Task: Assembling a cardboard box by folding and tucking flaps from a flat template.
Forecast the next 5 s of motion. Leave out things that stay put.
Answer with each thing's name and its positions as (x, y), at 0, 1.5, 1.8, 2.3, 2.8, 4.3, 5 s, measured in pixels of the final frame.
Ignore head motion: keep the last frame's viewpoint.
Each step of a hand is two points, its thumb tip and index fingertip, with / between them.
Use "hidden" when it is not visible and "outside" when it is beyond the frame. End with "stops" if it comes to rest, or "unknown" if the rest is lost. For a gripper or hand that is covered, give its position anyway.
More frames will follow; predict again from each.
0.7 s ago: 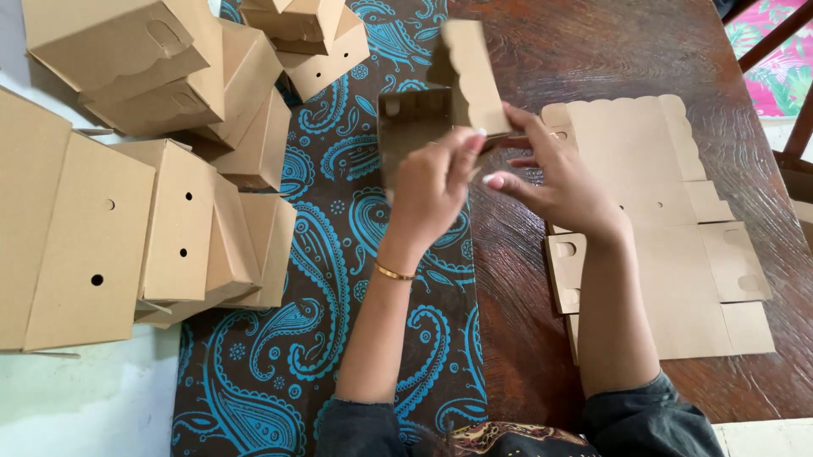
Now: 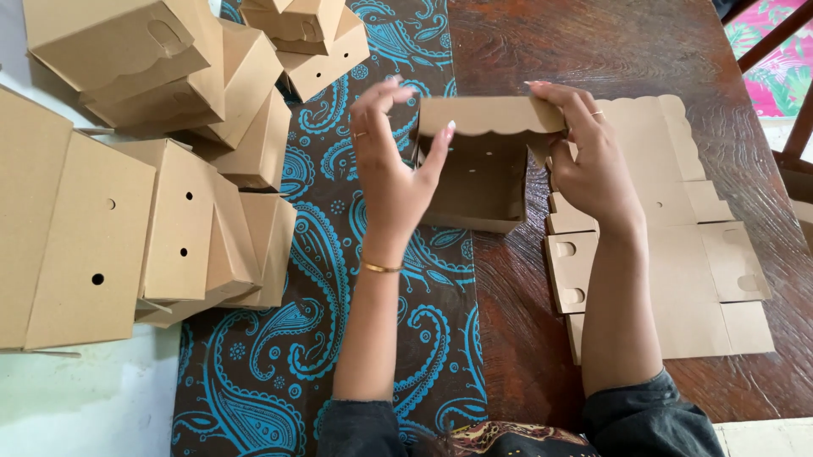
brown cardboard box with scalloped lid: (483, 159) (468, 157) (465, 154) (459, 154) (457, 117) (460, 105) (453, 91)
left hand: (449, 124)/(415, 96) (398, 162)/(424, 119) (394, 162)/(420, 119) (398, 198)/(385, 142) (412, 162)/(388, 124) (428, 131)/(408, 120) (404, 145)/(377, 122)
right hand: (565, 147)/(532, 90) (549, 145)/(522, 94) (544, 149)/(519, 108) (526, 183)/(513, 127) (516, 114)/(512, 109) (504, 124)/(498, 131) (501, 106)/(499, 120)

